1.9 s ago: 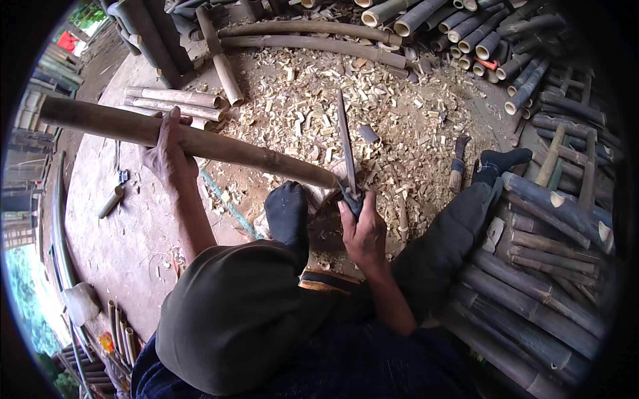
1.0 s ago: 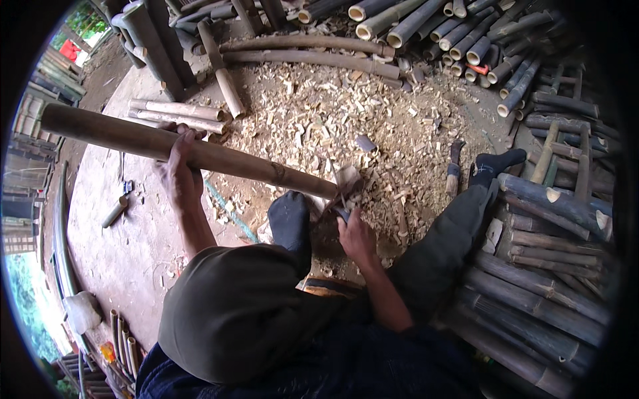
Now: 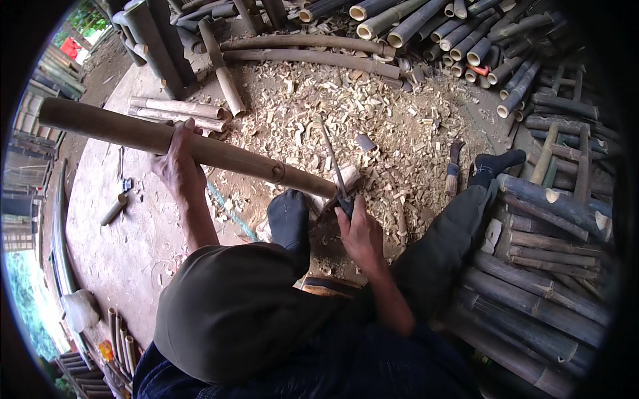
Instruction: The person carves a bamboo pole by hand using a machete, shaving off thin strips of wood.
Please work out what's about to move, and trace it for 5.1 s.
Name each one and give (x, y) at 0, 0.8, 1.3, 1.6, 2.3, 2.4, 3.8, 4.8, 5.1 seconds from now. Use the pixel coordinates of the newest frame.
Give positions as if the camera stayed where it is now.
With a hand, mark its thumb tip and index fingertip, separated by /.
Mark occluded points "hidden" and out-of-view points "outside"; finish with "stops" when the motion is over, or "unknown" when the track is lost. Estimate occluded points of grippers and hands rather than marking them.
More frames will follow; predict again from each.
machete with dark handle: (336, 170) (339, 172) (339, 167) (337, 171) (358, 164) (341, 185) (367, 178) (374, 180) (372, 184)
tan bamboo pole: (198, 149) (198, 161) (197, 157) (192, 167) (194, 153) (194, 154) (192, 110) (155, 28) (194, 90)
left hand: (188, 119)/(174, 119) (170, 132)/(161, 133) (179, 135)/(166, 129) (163, 141)/(159, 139) (179, 129)/(168, 121) (184, 131)/(173, 122) (199, 117)/(165, 88) (172, 59)/(152, 51) (150, 71)/(154, 64)
right hand: (341, 207)/(356, 199) (343, 215)/(355, 213) (341, 214)/(355, 205) (345, 215)/(358, 211) (340, 203)/(356, 195) (343, 213)/(358, 209) (358, 219)/(365, 222) (365, 213)/(373, 216) (364, 218)/(372, 220)

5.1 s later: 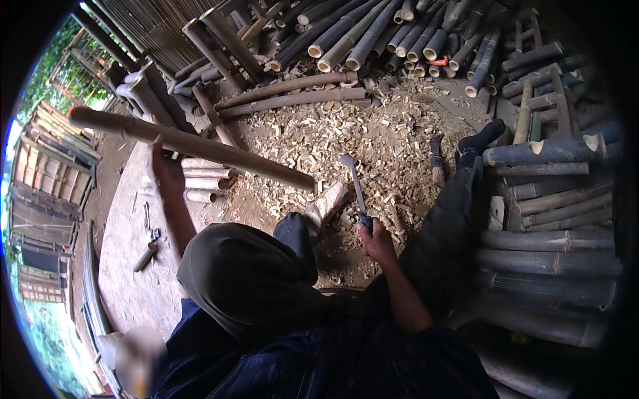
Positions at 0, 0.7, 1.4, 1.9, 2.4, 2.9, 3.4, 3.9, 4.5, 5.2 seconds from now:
machete with dark handle: (358, 195) (331, 184) (323, 188) (324, 184) (323, 171) (338, 185) (331, 209) (333, 206) (329, 170) (330, 204)
tan bamboo pole: (195, 147) (212, 191) (208, 189) (210, 197) (203, 190) (208, 186) (206, 196) (205, 186) (207, 196) (204, 194)
left hand: (161, 137)/(162, 131) (194, 171)/(196, 173) (200, 167)/(193, 169) (191, 176)/(187, 184) (197, 168)/(185, 174) (205, 169)/(197, 168) (194, 177)/(188, 179) (196, 165)/(186, 165) (195, 173)/(182, 180) (202, 174)/(189, 174)
right hand: (358, 226)/(367, 227) (334, 225)/(344, 214) (334, 220)/(344, 217) (331, 219)/(343, 212) (326, 215)/(336, 205) (335, 219)/(347, 211) (333, 227)/(345, 219) (337, 229)/(347, 223) (333, 218)/(346, 208) (340, 231)/(353, 222)

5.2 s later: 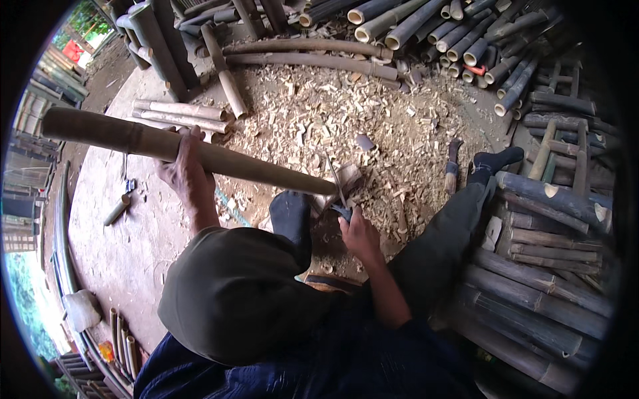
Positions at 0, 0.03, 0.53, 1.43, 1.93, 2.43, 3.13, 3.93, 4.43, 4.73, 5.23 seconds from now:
machete with dark handle: (337, 185) (336, 185) (339, 166) (345, 168) (348, 167) (346, 187) (351, 162) (355, 198) stops
tan bamboo pole: (198, 154) (198, 155) (204, 148) (206, 157) (207, 155) (219, 85) (133, 161) (153, 155) (153, 150) stops
grey-brown bamboo pole: hidden hidden hidden hidden hidden (161, 143) (161, 143) (161, 143) (161, 143) (161, 143) (159, 122)
left hand: (200, 128)/(182, 126) (196, 130)/(179, 126) (196, 120)/(172, 126) (182, 132)/(174, 134) (187, 137)/(173, 126) (309, 167)/(284, 123) (215, 151)/(208, 155) (176, 159)/(166, 175) (184, 150)/(160, 156) (200, 141)/(174, 150) (213, 149)/(208, 144)
right hand: (344, 217)/(358, 209) (342, 216)/(356, 208) (338, 207)/(353, 201) (345, 208)/(357, 204) (345, 208)/(358, 205) (345, 219)/(355, 223) (353, 222)/(363, 225) (350, 224)/(359, 233) stops

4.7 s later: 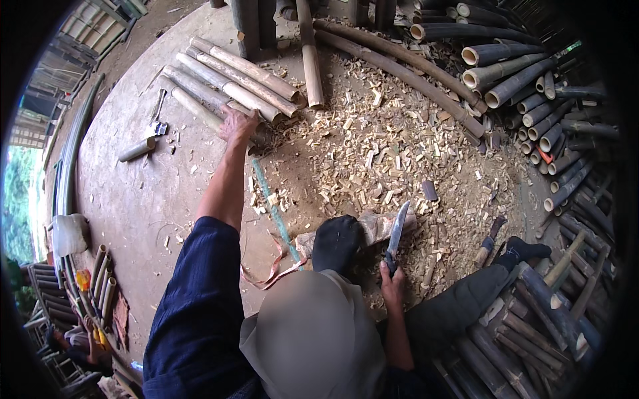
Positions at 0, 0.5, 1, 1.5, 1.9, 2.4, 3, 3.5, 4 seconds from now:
grey-brown bamboo pole: (210, 98) (218, 80) (306, 78) (298, 24) stops
light brown bamboo pole: (245, 68) (245, 68) (245, 68) (245, 68) (245, 68) (245, 68) (240, 61) (235, 89) (315, 72)
left hand: (254, 111)/(221, 110) (272, 132)/(265, 121) (316, 180)/(313, 162) (284, 92)/(246, 90) (249, 101)/(254, 105) (262, 102)/(233, 99) (271, 75)/(268, 79) (315, 187)/(298, 174) (325, 159)/(311, 151)

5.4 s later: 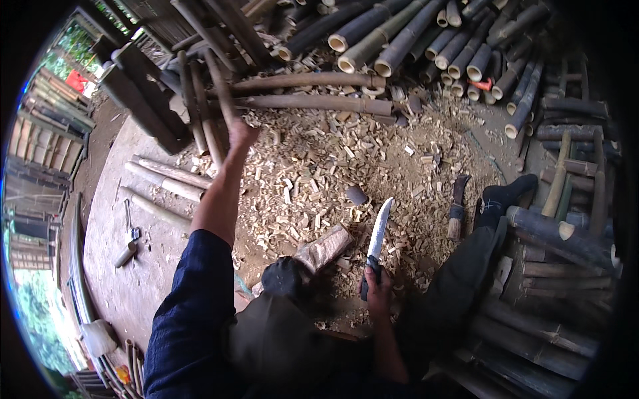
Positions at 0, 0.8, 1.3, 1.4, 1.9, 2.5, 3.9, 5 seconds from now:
machete with dark handle: (376, 241) (384, 238) (363, 230) (371, 239) (333, 246) (319, 229) (324, 245) (324, 249)
light brown bamboo pole: (222, 92) (193, 104) stops
long dark brown bamboo pole: (312, 103) (316, 101) (99, 144) (131, 168) (191, 225) (186, 226) (181, 222) (188, 219)
left hand: (253, 126)/(239, 118) (308, 106)/(313, 88) (90, 119)/(81, 130) (99, 162)/(100, 164) (153, 211)/(154, 210) (155, 216)/(148, 207) (148, 214)/(142, 206) (149, 209)/(147, 203)
right hand: (363, 267)/(361, 271) (369, 265)/(368, 267) (358, 271)/(364, 269) (355, 273)/(362, 274) (339, 281)/(350, 272) (324, 275)/(337, 264) (330, 278)/(342, 268) (332, 279)/(345, 269)

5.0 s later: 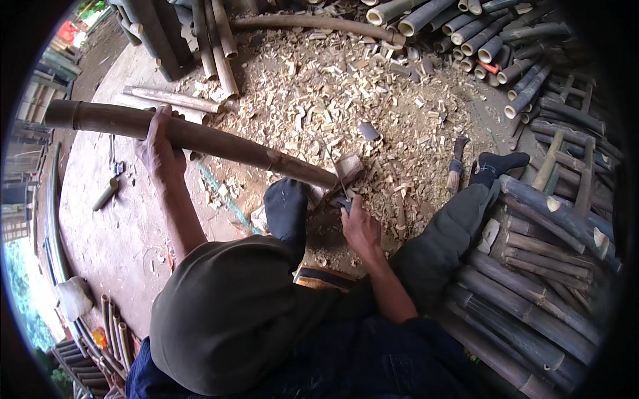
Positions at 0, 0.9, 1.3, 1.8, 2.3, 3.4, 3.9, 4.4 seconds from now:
machete with dark handle: (338, 178) (337, 174) (335, 172) (343, 187) (337, 164) (346, 160) (356, 160) (343, 178)
long dark brown bamboo pole: (195, 138) (201, 136) (209, 140) (213, 137) (213, 139) (229, 139) (213, 131) (211, 121)
left hand: (163, 110)/(159, 108) (168, 106)/(165, 109) (192, 119)/(182, 124) (201, 115)/(186, 118) (218, 127)/(209, 127) (246, 122)/(233, 129) (246, 121)/(228, 125) (259, 125)/(240, 122)

